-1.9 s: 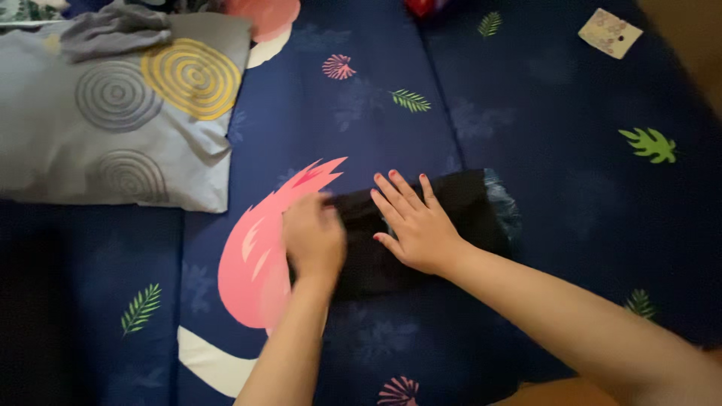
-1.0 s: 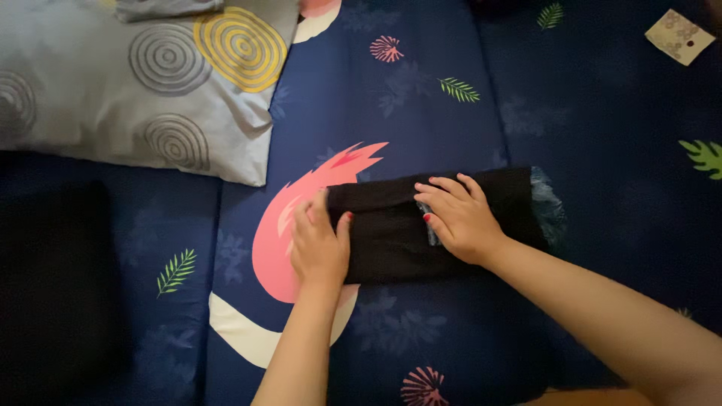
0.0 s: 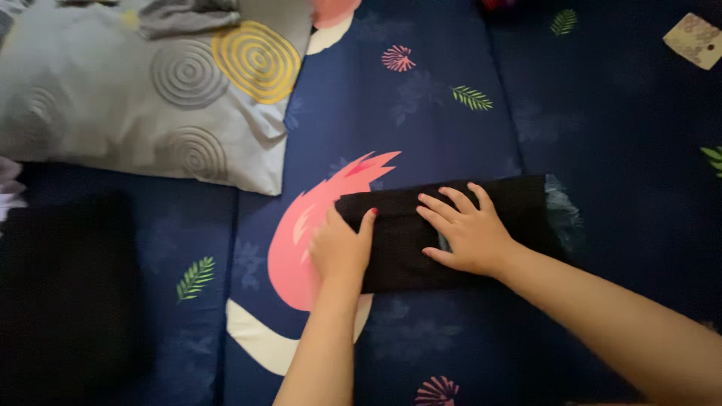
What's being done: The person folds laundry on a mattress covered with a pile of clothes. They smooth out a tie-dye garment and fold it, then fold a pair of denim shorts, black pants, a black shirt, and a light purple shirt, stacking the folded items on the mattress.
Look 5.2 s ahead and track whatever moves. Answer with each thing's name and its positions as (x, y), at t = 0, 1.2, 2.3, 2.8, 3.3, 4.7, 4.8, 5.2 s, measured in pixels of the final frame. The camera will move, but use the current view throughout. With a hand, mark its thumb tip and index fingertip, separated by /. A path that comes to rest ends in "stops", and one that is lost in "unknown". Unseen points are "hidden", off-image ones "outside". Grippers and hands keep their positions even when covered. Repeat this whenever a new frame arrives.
black shirt with blue patterned collar: (446, 235) (510, 225) (506, 184) (388, 238) (386, 236) (402, 239) (395, 240) (386, 234)
left hand: (371, 216)/(331, 209) (521, 206)/(521, 188) (479, 225)/(471, 186) (369, 284)/(363, 276) (372, 291)/(362, 281) (363, 214)/(331, 192) (366, 218)/(339, 191) (411, 239)/(381, 195)
right hand: (428, 253)/(421, 207) (546, 227)/(544, 202) (549, 144)/(479, 172) (401, 217)/(405, 199) (446, 268)/(472, 276) (397, 184)/(408, 149) (390, 199)/(395, 163) (380, 252)/(372, 206)

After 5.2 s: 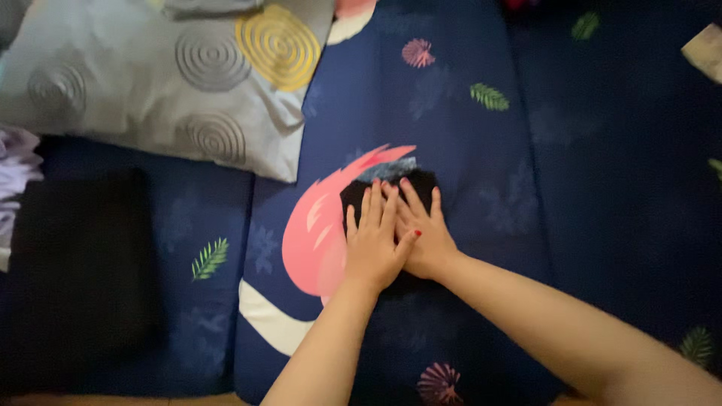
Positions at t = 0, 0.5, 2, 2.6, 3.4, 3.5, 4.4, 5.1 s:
black shirt with blue patterned collar: (393, 226) (396, 235) outside outside stops
light purple shirt: (14, 167) (14, 167) (14, 167) (10, 167) (35, 196) (66, 206) (219, 222) (228, 249)
left hand: (416, 232)/(389, 188) (359, 239)/(326, 231) outside outside outside outside (80, 162)/(150, 160) (123, 191)/(156, 181)
right hand: (384, 243)/(379, 199) (437, 210)/(443, 199) outside (24, 230)/(9, 218) outside outside (251, 193)/(252, 170) (241, 255)/(235, 257)

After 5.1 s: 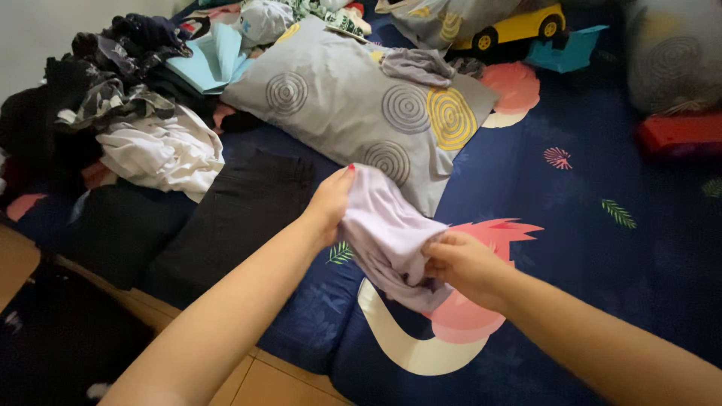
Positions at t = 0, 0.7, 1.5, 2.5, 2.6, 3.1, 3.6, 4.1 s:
light purple shirt: (389, 239) (402, 242) (392, 263) (386, 246) (383, 247) (400, 239) (428, 223) (414, 220)
left hand: (354, 168)/(367, 170) (382, 209)/(387, 211) (383, 224)/(396, 222) (377, 203)/(397, 201) (375, 203)/(392, 205) (355, 208)/(343, 189) (398, 274)/(401, 277) (373, 233)/(365, 231)
right hand: (424, 244)/(414, 245) (428, 224)/(419, 221) (409, 240)/(405, 224) (416, 254)/(410, 239) (415, 260)/(416, 247) (457, 171)/(451, 176) (494, 132)/(488, 130) (517, 146)/(522, 139)

